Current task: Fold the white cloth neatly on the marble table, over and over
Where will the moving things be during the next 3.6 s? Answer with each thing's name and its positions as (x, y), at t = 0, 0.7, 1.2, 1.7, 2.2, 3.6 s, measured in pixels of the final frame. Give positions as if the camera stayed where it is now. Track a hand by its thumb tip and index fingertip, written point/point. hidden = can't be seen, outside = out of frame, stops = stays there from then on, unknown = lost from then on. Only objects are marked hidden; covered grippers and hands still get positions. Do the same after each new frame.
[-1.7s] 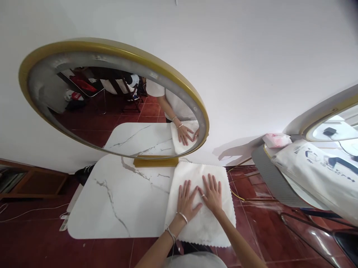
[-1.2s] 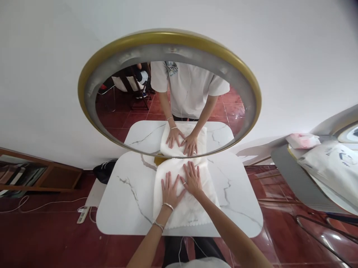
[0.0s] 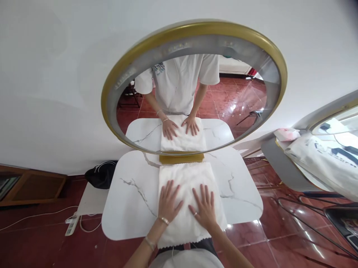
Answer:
white cloth with scalloped edges: (189, 201) (187, 197) (180, 193) (144, 182) (136, 184) (166, 202)
left hand: (181, 199)/(180, 185) (178, 197)/(184, 185) (173, 174)/(173, 163) (144, 165)/(143, 155) (129, 175)/(130, 166) (160, 205)/(159, 190)
right hand: (190, 204)/(193, 189) (187, 202)/(190, 189) (180, 177)/(184, 166) (148, 165)/(152, 156) (137, 171)/(141, 164) (167, 210)/(167, 196)

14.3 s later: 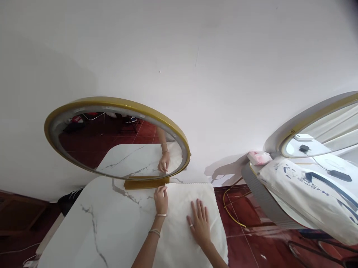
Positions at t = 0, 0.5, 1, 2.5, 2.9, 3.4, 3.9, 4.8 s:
white cloth with scalloped edges: (188, 222) (188, 211) (189, 201) (191, 219) (191, 229) (185, 222) (143, 234) (168, 222)
left hand: (165, 188)/(168, 188) (177, 190)/(172, 179) unknown
right hand: (189, 216)/(193, 202) (185, 203)/(185, 190) (188, 176)/(189, 168) (197, 235)/(200, 215) (204, 229)/(203, 215) (197, 213)/(197, 200) (151, 229)/(154, 212) (169, 204)/(174, 192)

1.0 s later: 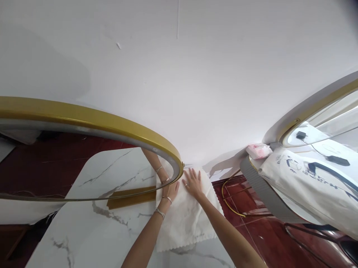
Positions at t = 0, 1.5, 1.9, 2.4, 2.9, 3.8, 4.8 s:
white cloth with scalloped edges: (186, 210) (191, 235) (191, 247) (184, 238) (134, 265) (164, 242) (128, 259)
right hand: (183, 180)/(184, 171) (199, 253)/(201, 229) (206, 244)/(204, 227) (196, 225)/(196, 210) (144, 254)/(146, 234) (164, 219)/(169, 203) (131, 234)/(134, 218)

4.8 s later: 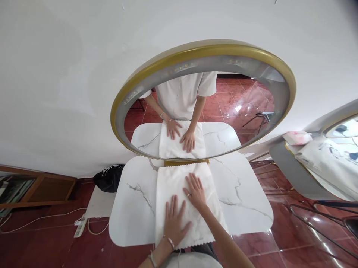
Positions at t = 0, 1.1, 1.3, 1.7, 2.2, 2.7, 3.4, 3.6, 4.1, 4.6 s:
white cloth with scalloped edges: (187, 203) (162, 202) (160, 198) (147, 187) (139, 220) (172, 217) (156, 208) (154, 204) (205, 197) (218, 171)
left hand: (189, 220)/(185, 201) (156, 202)/(155, 189) (156, 181)/(155, 171) (147, 168)/(147, 159) (129, 204)/(128, 192) (164, 209)/(167, 196) (143, 206)/(143, 196) (135, 195)/(135, 191) (193, 182)/(196, 181) (224, 158)/(225, 156)
right hand: (186, 187)/(187, 176) (164, 191)/(167, 180) (161, 179)/(164, 169) (151, 166)/(155, 157) (133, 208)/(133, 195) (169, 209)/(169, 196) (160, 198)/(161, 188) (168, 188)/(168, 182) (219, 187)/(217, 183) (241, 162)/(235, 159)

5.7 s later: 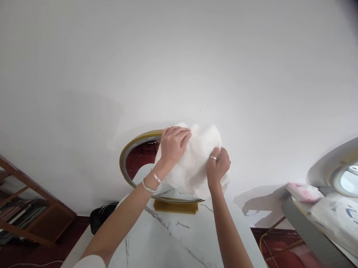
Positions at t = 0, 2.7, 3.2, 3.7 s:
white cloth with scalloped edges: (193, 159) (162, 165) (162, 186) (172, 210)
left hand: (191, 135)/(192, 135) (146, 171)/(145, 163) (144, 188)/(139, 184) (159, 204)/(158, 200)
right hand: (217, 150)/(213, 155) (158, 172)/(157, 171) (155, 180)/(148, 182) (164, 196)/(156, 199)

